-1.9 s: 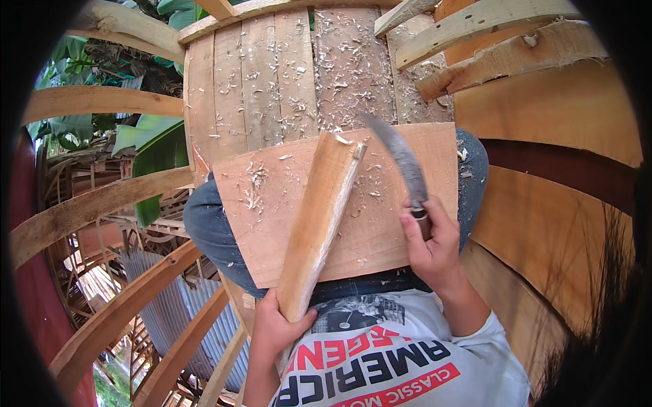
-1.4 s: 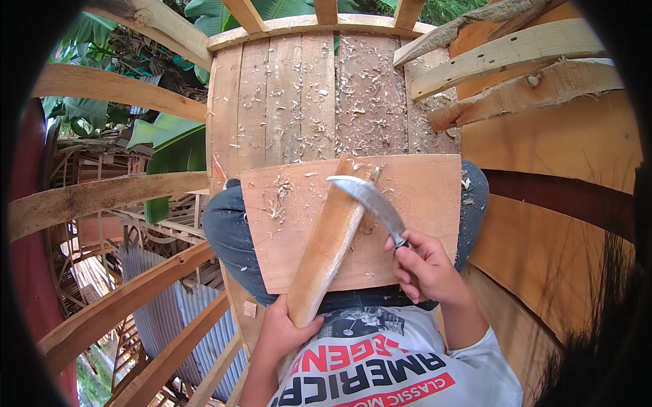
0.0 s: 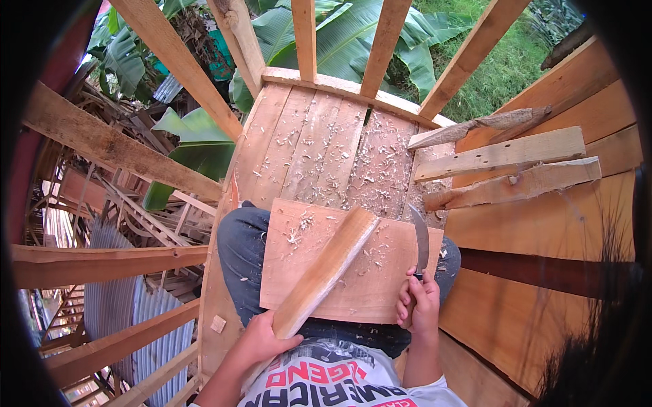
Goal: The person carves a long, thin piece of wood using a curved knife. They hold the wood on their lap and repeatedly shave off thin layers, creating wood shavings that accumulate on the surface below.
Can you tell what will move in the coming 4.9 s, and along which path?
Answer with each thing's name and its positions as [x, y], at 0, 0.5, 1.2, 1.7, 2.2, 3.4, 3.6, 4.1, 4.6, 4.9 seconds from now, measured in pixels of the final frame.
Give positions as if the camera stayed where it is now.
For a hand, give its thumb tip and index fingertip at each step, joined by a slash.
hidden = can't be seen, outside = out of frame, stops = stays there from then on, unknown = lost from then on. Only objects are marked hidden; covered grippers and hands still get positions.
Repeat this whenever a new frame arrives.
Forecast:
long wooden plank: [325, 273] [312, 271] [406, 249] [428, 278] [388, 267] [387, 269] [387, 270] [384, 267] [372, 279] [394, 269]
curved knife: [422, 249] [409, 246] [436, 263] [436, 265] [432, 262] stops
left hand: [300, 340]/[285, 320] [290, 339]/[284, 312] [373, 297]/[356, 265] [366, 334]/[350, 306] [380, 393]/[380, 377] [385, 372]/[396, 347] [385, 370]/[399, 344] [391, 357]/[408, 328] outside outside
right hand: [410, 278]/[406, 274] [393, 279]/[393, 271] [414, 270]/[424, 262] [414, 265]/[426, 261] [411, 265]/[423, 262] [408, 266]/[420, 263] [407, 267]/[419, 264] [406, 265]/[418, 263] [413, 263]/[424, 260] [420, 261]/[430, 258]

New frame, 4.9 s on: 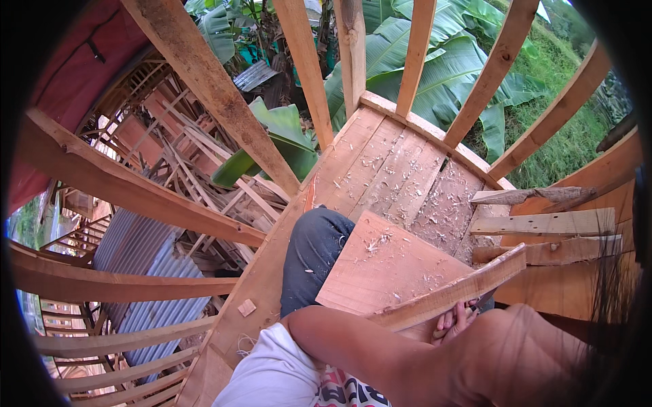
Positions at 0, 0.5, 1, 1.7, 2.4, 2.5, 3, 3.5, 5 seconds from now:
long wooden plank: [438, 302] [498, 274] [425, 305] [416, 317] [419, 307] [419, 307] [429, 294] [455, 289] [446, 251]
curved knife: [473, 303] [473, 304] [473, 305] [478, 301] [472, 303] [472, 303] [468, 297] [484, 296] [414, 315]
left hand: [536, 381]/[576, 342] [555, 403]/[591, 374] unknown
right hand: [463, 301]/[471, 301] [460, 304]/[469, 306] [455, 302]/[466, 303] [471, 297]/[477, 295] [456, 300]/[467, 300] [457, 300]/[466, 300] [449, 297]/[459, 297] [468, 297]/[477, 293] [414, 325]/[427, 321]

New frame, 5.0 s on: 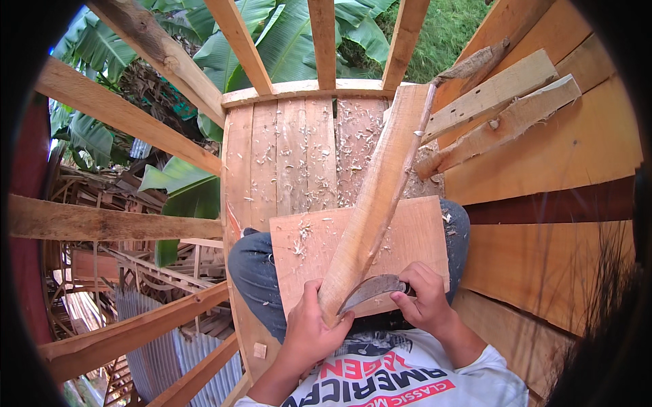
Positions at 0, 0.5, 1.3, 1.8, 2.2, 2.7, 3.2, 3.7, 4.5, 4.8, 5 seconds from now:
long wooden plank: [377, 201] [384, 205] [363, 208] [353, 208] [366, 207] [357, 211] [355, 240] [368, 259] [319, 243] [209, 223] [274, 234]
curved knife: [383, 285] [385, 290] [392, 266] [386, 270] [389, 265] [366, 289] [475, 206] [364, 319] [385, 278] [378, 281] [371, 293]
left hand: [347, 315]/[323, 285] [353, 318]/[319, 288] [350, 323]/[314, 290] [339, 318]/[305, 290] [351, 323]/[316, 294] [342, 320]/[309, 293] [340, 343]/[318, 317] [332, 358]/[348, 337] [302, 355]/[320, 331] [247, 328]/[267, 292] [263, 355]/[293, 336]
right hand: [389, 294]/[400, 282] [385, 297]/[412, 288] [389, 274]/[431, 265] [390, 278]/[421, 273] [400, 250]/[433, 251] [374, 295]/[403, 289] [459, 220]/[471, 236] [368, 328]/[398, 315] [388, 289]/[418, 288] [384, 292]/[415, 288] [374, 306]/[405, 298]

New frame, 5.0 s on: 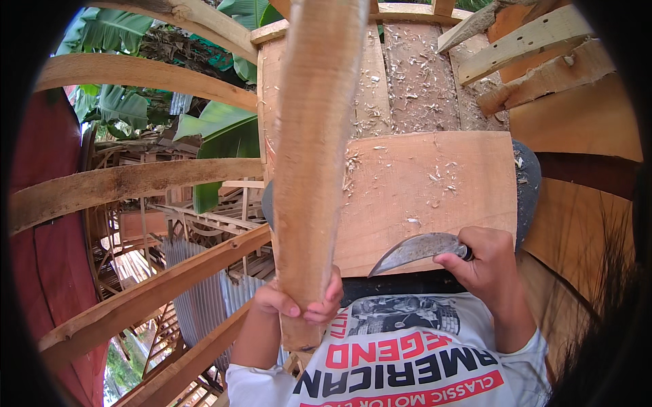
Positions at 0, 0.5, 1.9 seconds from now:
long wooden plank: [312, 168] [387, 221] [382, 217]
curved knife: [428, 245] [403, 294] [419, 254]
left hand: [292, 316]/[331, 295] [347, 313]/[372, 316] [365, 319]/[376, 302]
right hand: [431, 263]/[466, 256] [414, 306]/[450, 291] [421, 263]/[462, 252]

